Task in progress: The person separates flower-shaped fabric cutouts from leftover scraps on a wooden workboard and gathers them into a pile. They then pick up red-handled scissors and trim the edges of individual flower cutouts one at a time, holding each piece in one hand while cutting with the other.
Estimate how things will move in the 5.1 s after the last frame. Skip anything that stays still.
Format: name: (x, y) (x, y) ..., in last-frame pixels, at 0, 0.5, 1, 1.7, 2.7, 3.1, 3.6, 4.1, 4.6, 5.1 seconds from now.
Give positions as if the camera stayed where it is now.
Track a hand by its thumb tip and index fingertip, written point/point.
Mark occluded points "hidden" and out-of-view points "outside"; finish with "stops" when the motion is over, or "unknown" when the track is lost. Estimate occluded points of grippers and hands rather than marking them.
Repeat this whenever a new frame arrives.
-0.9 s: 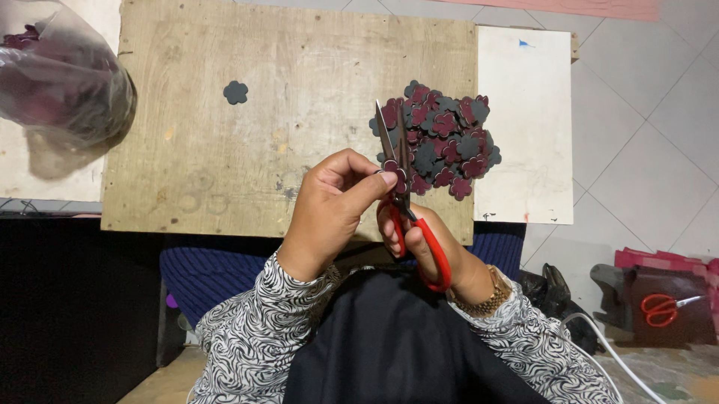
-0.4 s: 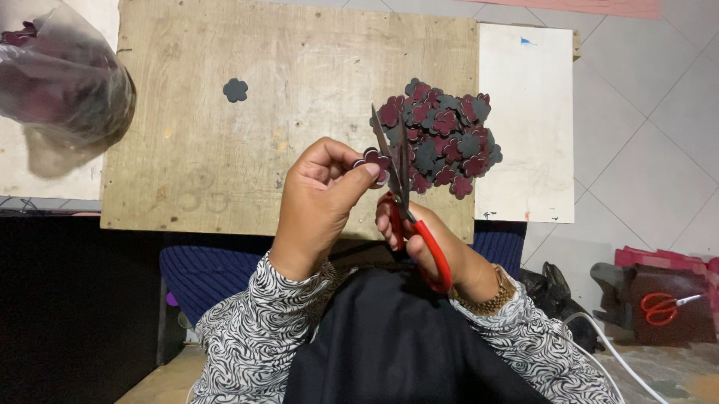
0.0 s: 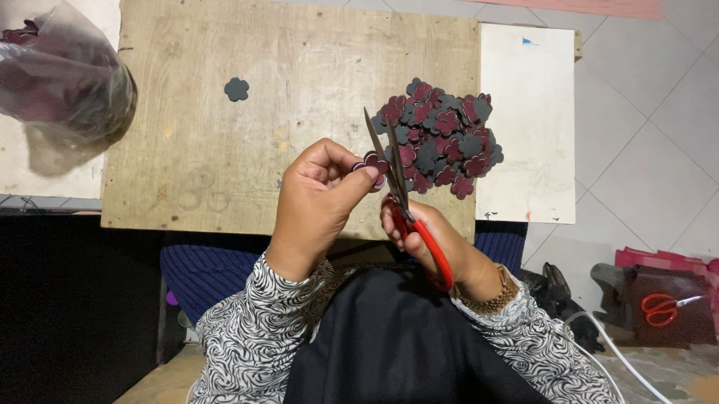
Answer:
red-handled scissors: (403, 208) (402, 206) (407, 221) (398, 282) (415, 286) (416, 284) (419, 292) (416, 289) (410, 257) (412, 246)
maroon flower cutout: (371, 169) (367, 169) (349, 165) (352, 216) (376, 235) (378, 242) (390, 253) (395, 242) (372, 224) (335, 207)
left hand: (372, 171)/(362, 169) (369, 170)/(359, 168) (348, 168)/(352, 158) (349, 223)/(345, 201) (378, 244)/(365, 227) (377, 244)/(370, 238) (389, 255)/(385, 249) (392, 243)/(381, 246) (371, 230)/(365, 216) (338, 218)/(338, 186)
right hand: (414, 240)/(386, 228) (407, 231)/(396, 238) (405, 274)/(387, 235) (404, 368)/(362, 277) (435, 375)/(383, 288) (439, 375)/(393, 295) (456, 383)/(381, 300) (449, 375)/(390, 308) (412, 318)/(372, 260) (404, 320)/(389, 253)

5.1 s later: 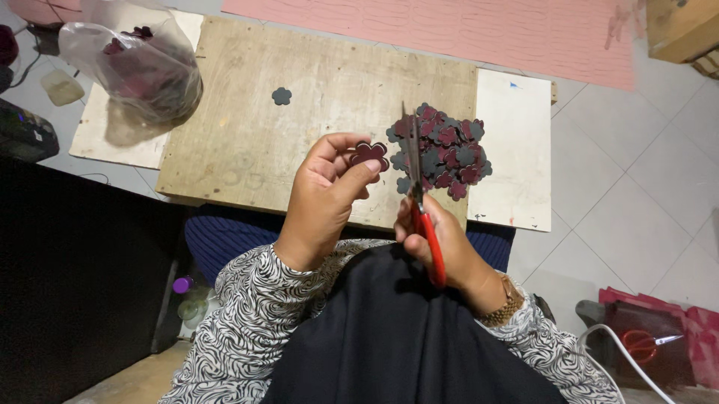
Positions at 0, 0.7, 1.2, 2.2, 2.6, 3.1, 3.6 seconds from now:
red-handled scissors: (418, 200) (409, 214) stops
maroon flower cutout: (370, 158) (387, 165) (387, 166) (398, 176) (400, 179) stops
left hand: (372, 164)/(373, 145) (386, 174)/(377, 156) (386, 175)/(375, 158) (396, 181)/(390, 174) (398, 185)/(396, 178) (396, 185)/(392, 183) (394, 182)/(396, 177)
right hand: (409, 242)/(399, 213) (421, 255)/(383, 226) (423, 249)/(390, 239) (430, 241)/(393, 234) (432, 242)/(396, 235) (429, 245)/(394, 239) (422, 237)/(396, 239)

